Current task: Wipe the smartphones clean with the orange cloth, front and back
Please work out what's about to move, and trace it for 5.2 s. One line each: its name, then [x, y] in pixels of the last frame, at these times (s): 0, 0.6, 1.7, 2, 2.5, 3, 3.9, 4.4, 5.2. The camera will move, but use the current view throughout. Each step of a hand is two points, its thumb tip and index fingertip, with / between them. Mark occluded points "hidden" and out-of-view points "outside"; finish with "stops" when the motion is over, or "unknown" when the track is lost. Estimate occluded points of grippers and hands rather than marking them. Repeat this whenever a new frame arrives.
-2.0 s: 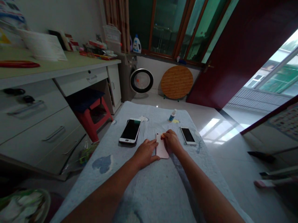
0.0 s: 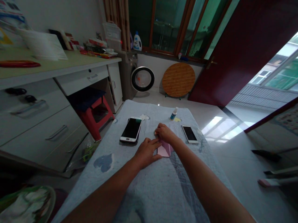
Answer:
orange cloth: [156, 133] [161, 132] [164, 139] [160, 133] [157, 150] [157, 158] [160, 161] [173, 157] [165, 134]
left hand: [160, 157]/[163, 144] [161, 157]/[163, 144] [160, 157]/[162, 143] [161, 158]/[162, 142] [157, 156]/[162, 141] [151, 151]/[162, 144] [159, 154]/[162, 145] [160, 157]/[162, 144] [159, 158]/[162, 145]
right hand: [156, 134]/[156, 135] [163, 132]/[163, 133] [166, 140]/[164, 142] [161, 134]/[159, 135] [158, 151]/[156, 152] [157, 162]/[156, 162] [162, 163]/[159, 163] [174, 159]/[170, 160] [167, 134]/[166, 135]

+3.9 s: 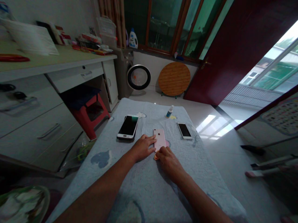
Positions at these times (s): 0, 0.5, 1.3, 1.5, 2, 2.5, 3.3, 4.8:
orange cloth: [156, 157] [168, 152] [161, 131] [157, 129] [151, 133] [158, 143] [159, 151] [181, 148]
left hand: [155, 150]/[158, 141] [156, 152]/[158, 140] [156, 153]/[159, 141] [156, 154]/[159, 142] [155, 152]/[154, 132] [156, 153]/[158, 140] [156, 152]/[157, 139] [147, 141]/[154, 137]
right hand: [158, 158]/[155, 158] [170, 154]/[166, 155] [163, 131]/[162, 132] [158, 129]/[157, 131] [153, 135]/[151, 138] [161, 144]/[156, 145] [162, 153]/[157, 154] [152, 146]/[158, 140]

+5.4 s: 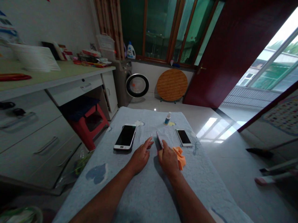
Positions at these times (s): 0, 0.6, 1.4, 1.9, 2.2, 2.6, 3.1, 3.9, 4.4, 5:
pink smartphone with white front: [161, 142] [158, 145] [156, 145] [159, 145] [172, 139] [186, 135] [184, 135] stops
left hand: [149, 152]/[152, 137] [147, 152]/[153, 142] [145, 151]/[153, 142] [146, 150]/[152, 140] [147, 151]/[152, 143] [148, 152]/[153, 144] [148, 152]/[153, 144] [145, 147]/[150, 140] [133, 139]/[122, 129] [131, 138]/[121, 128]
right hand: [162, 151]/[161, 142] [161, 149]/[161, 145] [155, 151]/[159, 142] [158, 151]/[162, 139] [171, 144]/[177, 134] [184, 138]/[189, 133] [182, 138]/[187, 134] [182, 139]/[187, 134] [181, 139]/[183, 132] [180, 139]/[182, 133]

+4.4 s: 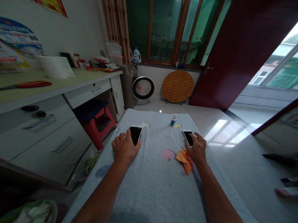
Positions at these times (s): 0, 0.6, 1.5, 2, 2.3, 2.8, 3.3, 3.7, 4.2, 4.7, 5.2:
orange cloth: [184, 160] [184, 160] [182, 160] [175, 152] [174, 153] [167, 146] [166, 148] [166, 157] [168, 142] [161, 150] [171, 162]
large white smartphone: [133, 138] [133, 137] [159, 149] [160, 152] [162, 153] [163, 151] stops
left hand: [139, 140]/[129, 131] [137, 140]/[127, 129] [159, 157]/[156, 143] [164, 171]/[158, 146] [158, 168]/[161, 147] [163, 168]/[161, 149] [163, 167]/[161, 149] [164, 166]/[162, 149] [163, 167]/[162, 148] [163, 166]/[161, 146] [162, 167]/[162, 148]
right hand: [187, 141]/[189, 134] [187, 141]/[188, 135] [181, 156]/[180, 152] [175, 153]/[174, 142] [174, 152]/[173, 152] [168, 147]/[166, 148] [167, 150]/[164, 152] [168, 158]/[165, 162] [168, 144]/[166, 144] [161, 154]/[158, 155] [172, 163]/[169, 167]

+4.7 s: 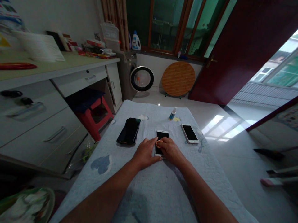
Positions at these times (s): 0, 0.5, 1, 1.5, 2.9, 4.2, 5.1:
orange cloth: [159, 144] [169, 155] [163, 152] [167, 140] [164, 130] [160, 144] [157, 130]
left hand: [161, 159]/[159, 139] [160, 160]/[160, 142] [159, 159]/[160, 142] [161, 161]/[161, 142] [161, 159]/[161, 141] [161, 159]/[161, 140] [161, 155]/[160, 145]
right hand: [159, 147]/[156, 148] [170, 157]/[167, 160] [165, 153]/[160, 155] [167, 143]/[165, 141] [166, 130]/[164, 132] [161, 144]/[158, 146] [157, 130]/[157, 132]

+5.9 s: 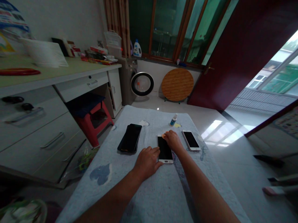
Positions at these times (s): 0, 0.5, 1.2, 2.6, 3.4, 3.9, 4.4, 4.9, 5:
orange cloth: [164, 136] [162, 135] [159, 135] [166, 158] [162, 139] [159, 156] [168, 144] [169, 148] [170, 154]
left hand: [162, 163]/[162, 153] [162, 163]/[162, 152] [162, 163]/[162, 153] [161, 164]/[162, 150] [161, 163]/[160, 144] [160, 162]/[159, 141] [161, 163]/[162, 149] stops
right hand: [164, 136]/[164, 137] [164, 135]/[162, 135] [161, 135]/[159, 135] [167, 159]/[164, 161] [163, 139]/[161, 139] [160, 155]/[158, 159] [170, 144]/[167, 144] [171, 149]/[169, 148] [172, 155]/[170, 154]

